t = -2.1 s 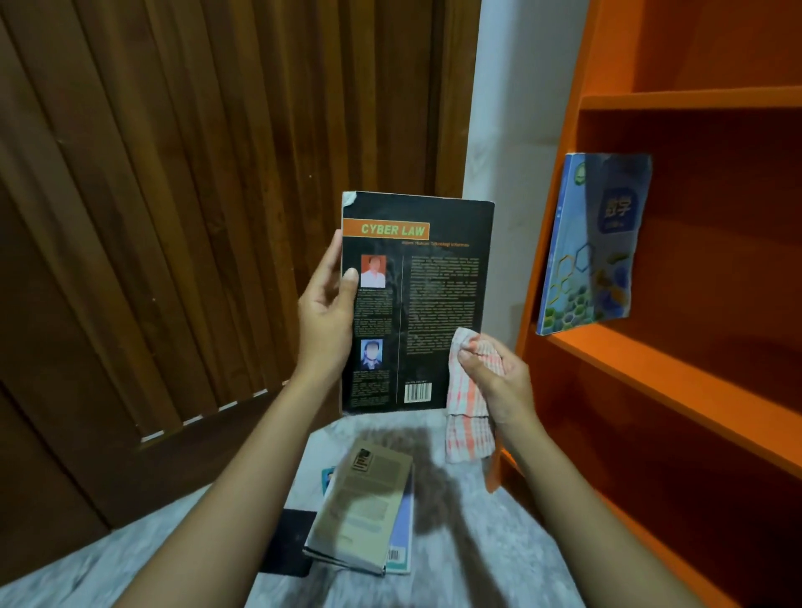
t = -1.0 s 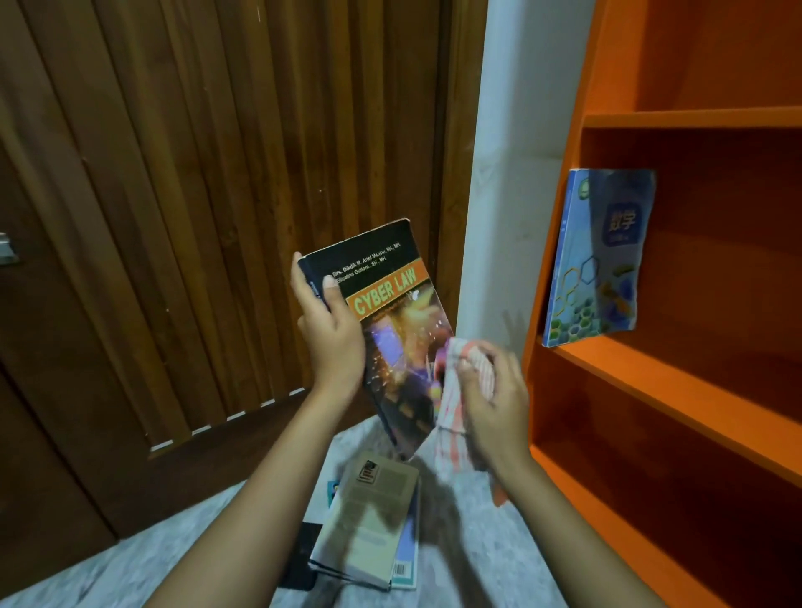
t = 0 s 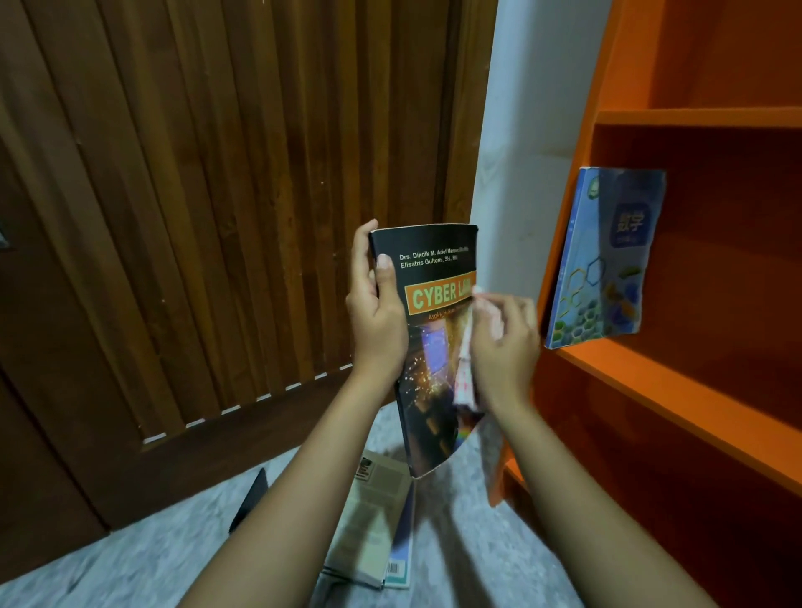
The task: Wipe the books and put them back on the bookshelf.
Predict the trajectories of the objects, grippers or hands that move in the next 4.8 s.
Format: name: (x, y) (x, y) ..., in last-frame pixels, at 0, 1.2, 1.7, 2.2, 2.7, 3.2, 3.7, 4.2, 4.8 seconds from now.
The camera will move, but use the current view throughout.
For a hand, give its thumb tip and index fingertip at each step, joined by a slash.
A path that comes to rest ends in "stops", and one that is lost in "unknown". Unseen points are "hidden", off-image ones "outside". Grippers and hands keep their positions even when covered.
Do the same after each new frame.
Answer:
black Cyber Law book: (432, 345) (551, 299) (618, 280) (600, 274) (598, 273) (606, 268) stops
white and orange checked cloth: (471, 351) (607, 347) (651, 320) (618, 308) (621, 320) (613, 286) (439, 486) (403, 535) (389, 524)
pale green Kompilasi Hukum Telematika book: (370, 520) (370, 520) (370, 520) (370, 520) (370, 520) (370, 520) (370, 520) (355, 471) (351, 470)
left hand: (381, 258)/(374, 226) (514, 213)/(510, 174) (628, 221)/(606, 172) (611, 228)/(594, 175) (604, 231)/(589, 176) (544, 246)/(532, 212) (358, 441)/(352, 428) (344, 499)/(340, 493) (343, 502)/(334, 490)
right hand: (484, 304)/(479, 302) (603, 298)/(621, 256) (653, 278)/(675, 258) (626, 265)/(642, 249) (631, 283)/(646, 262) (621, 240)/(623, 229) (424, 452)/(422, 448) (393, 491)/(405, 488) (380, 495)/(386, 477)

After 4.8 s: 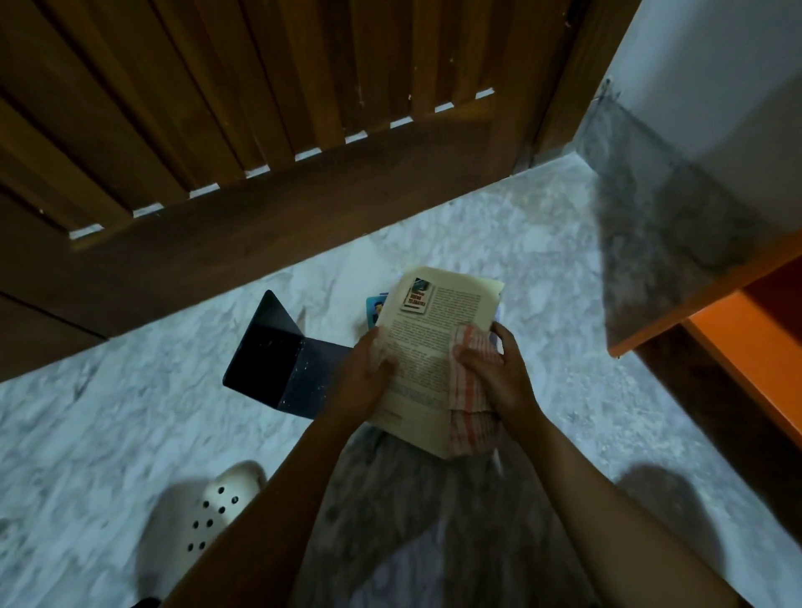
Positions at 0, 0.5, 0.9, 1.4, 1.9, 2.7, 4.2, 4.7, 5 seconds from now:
white and orange checked cloth: (471, 391) (500, 368) outside hidden hidden hidden hidden hidden hidden
pale green Kompilasi Hukum Telematika book: (429, 360) (438, 328) hidden hidden hidden hidden hidden hidden hidden
left hand: (398, 346)/(383, 325) (393, 298)/(398, 286) (523, 75)/outside unknown
right hand: (459, 346)/(470, 321) (475, 313)/(497, 258) unknown

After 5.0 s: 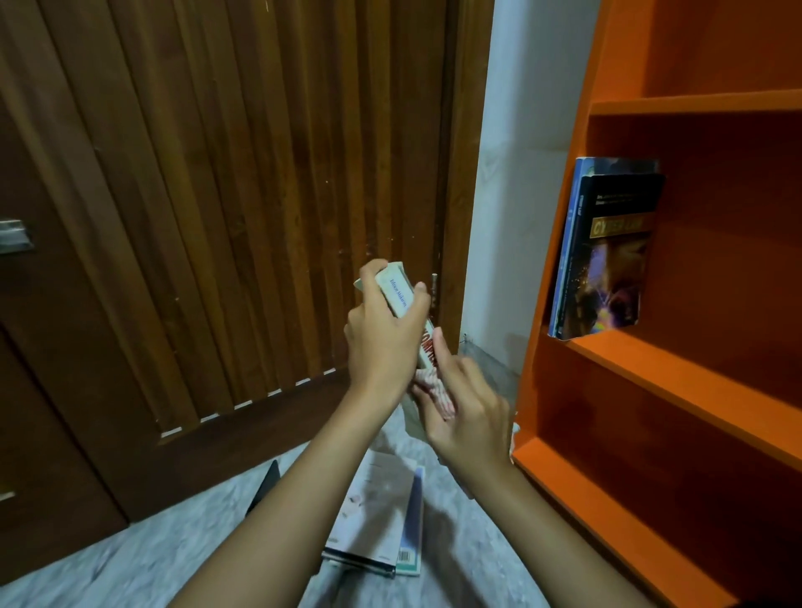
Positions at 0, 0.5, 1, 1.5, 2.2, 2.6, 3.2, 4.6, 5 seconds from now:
white and orange checked cloth: (435, 391) (446, 352) (445, 331) (427, 398) (486, 398) (634, 318) (652, 299) (664, 280) (482, 385)
pale green Kompilasi Hukum Telematika book: (414, 328) (407, 364) (422, 356) (405, 353) (417, 365) (568, 280) (620, 265) (626, 263) (616, 263)
left hand: (422, 282)/(393, 262) (360, 256)/(361, 246) (367, 251)/(372, 241) (342, 267)/(345, 261) (349, 265)/(353, 260) (528, 173)/(536, 169) (630, 187)/(609, 144) (594, 195)/(577, 166) (432, 335)/(425, 326)
right hand: (415, 388)/(443, 327) (469, 291)/(473, 283) (457, 273)/(454, 272) (429, 347)/(425, 344) (482, 336)/(482, 321) (616, 252)/(610, 227) (664, 247)/(659, 240) (687, 223)/(689, 214) (472, 335)/(477, 337)

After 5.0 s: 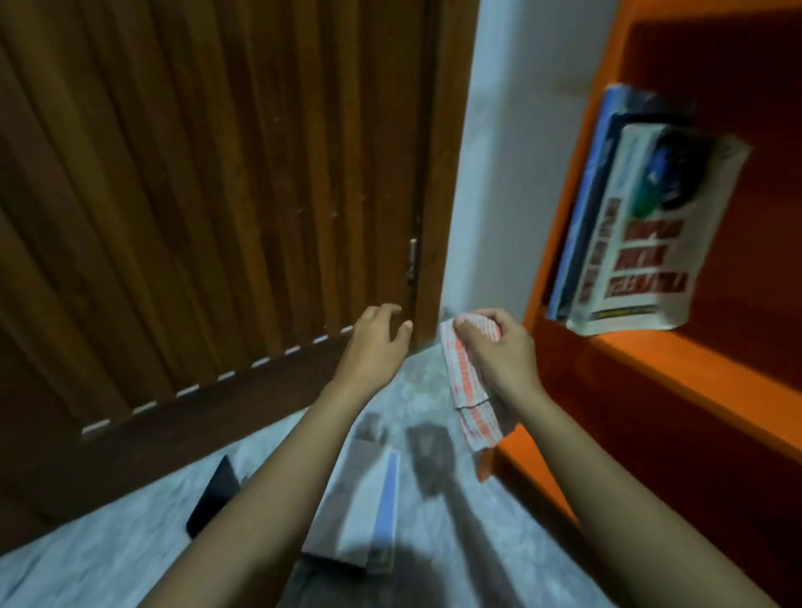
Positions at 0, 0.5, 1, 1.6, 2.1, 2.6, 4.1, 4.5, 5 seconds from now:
white and orange checked cloth: (470, 382) (373, 515) (367, 529) (371, 522) (370, 520) (374, 386) (311, 446) (405, 356) (434, 366)
white Allah book: (347, 504) (335, 492) (332, 500) (337, 495) (338, 493) (312, 402) (265, 304) (254, 318) (306, 336)
left hand: (409, 318)/(400, 305) (309, 487)/(302, 480) (309, 499)/(302, 484) (312, 497)/(308, 478) (310, 497)/(309, 479) (295, 402)/(292, 373) (257, 325)/(229, 291) (243, 324)/(220, 282) (267, 329)/(248, 282)
right hand: (458, 320)/(465, 323) (365, 492)/(370, 501) (379, 495)/(382, 497) (387, 500)/(392, 504) (366, 507)/(379, 494) (386, 361)/(394, 340) (330, 416)/(304, 382) (418, 329)/(402, 300) (406, 357)/(428, 289)

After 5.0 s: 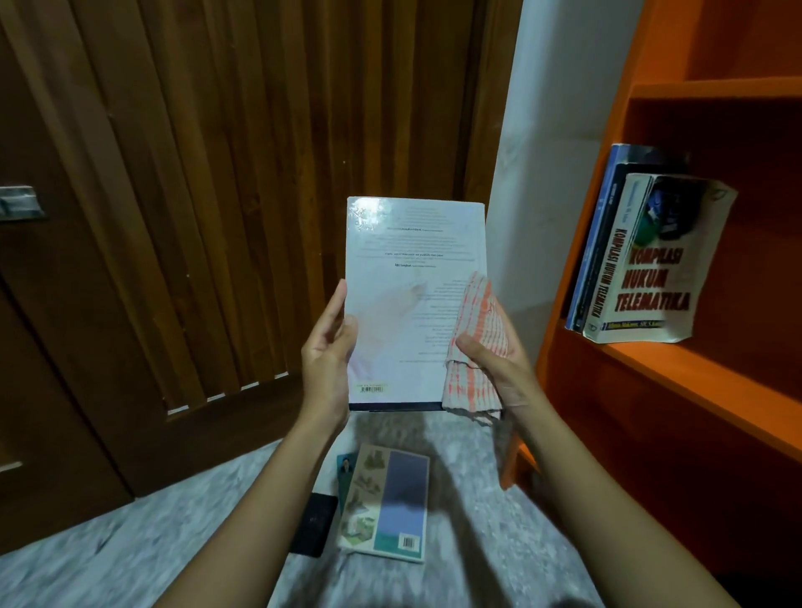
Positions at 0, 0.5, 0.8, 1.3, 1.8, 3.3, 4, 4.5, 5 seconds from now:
white and orange checked cloth: (474, 351) (464, 342) (437, 368) (405, 397) (396, 299) (664, 296) (691, 297) (707, 298) (774, 262)
white Allah book: (414, 303) (426, 297) (415, 331) (393, 327) (432, 352) (667, 243) (703, 241) (718, 240) (750, 232)
left hand: (354, 318)/(343, 284) (412, 278)/(390, 235) (435, 276)/(379, 229) (358, 264)/(334, 242) (360, 247)/(364, 229) (531, 183)/(541, 170) unknown
right hand: (455, 339)/(469, 296) (443, 343)/(478, 286) (427, 389)/(441, 325) (398, 383)/(410, 333) (401, 262)/(400, 232) (660, 250)/(665, 228) unknown

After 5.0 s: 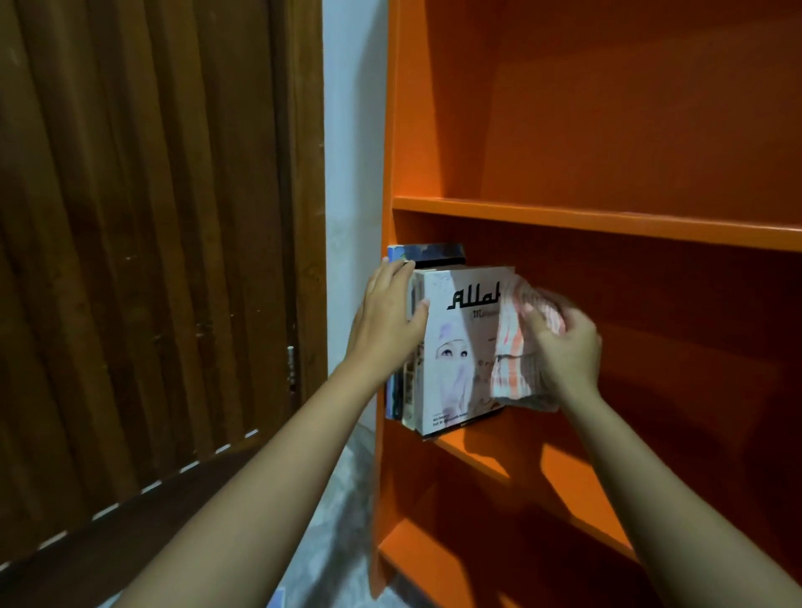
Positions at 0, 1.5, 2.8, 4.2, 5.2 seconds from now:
white and orange checked cloth: (518, 349) outside (152, 354) (233, 505) (180, 535)
left hand: (425, 294)/(411, 256) outside (109, 377)/(74, 317) (9, 400)/outside (88, 389)/(47, 346)
right hand: (527, 303)/(530, 292) outside (145, 282)/(154, 261) (232, 454)/(244, 420) (179, 534)/(184, 481)

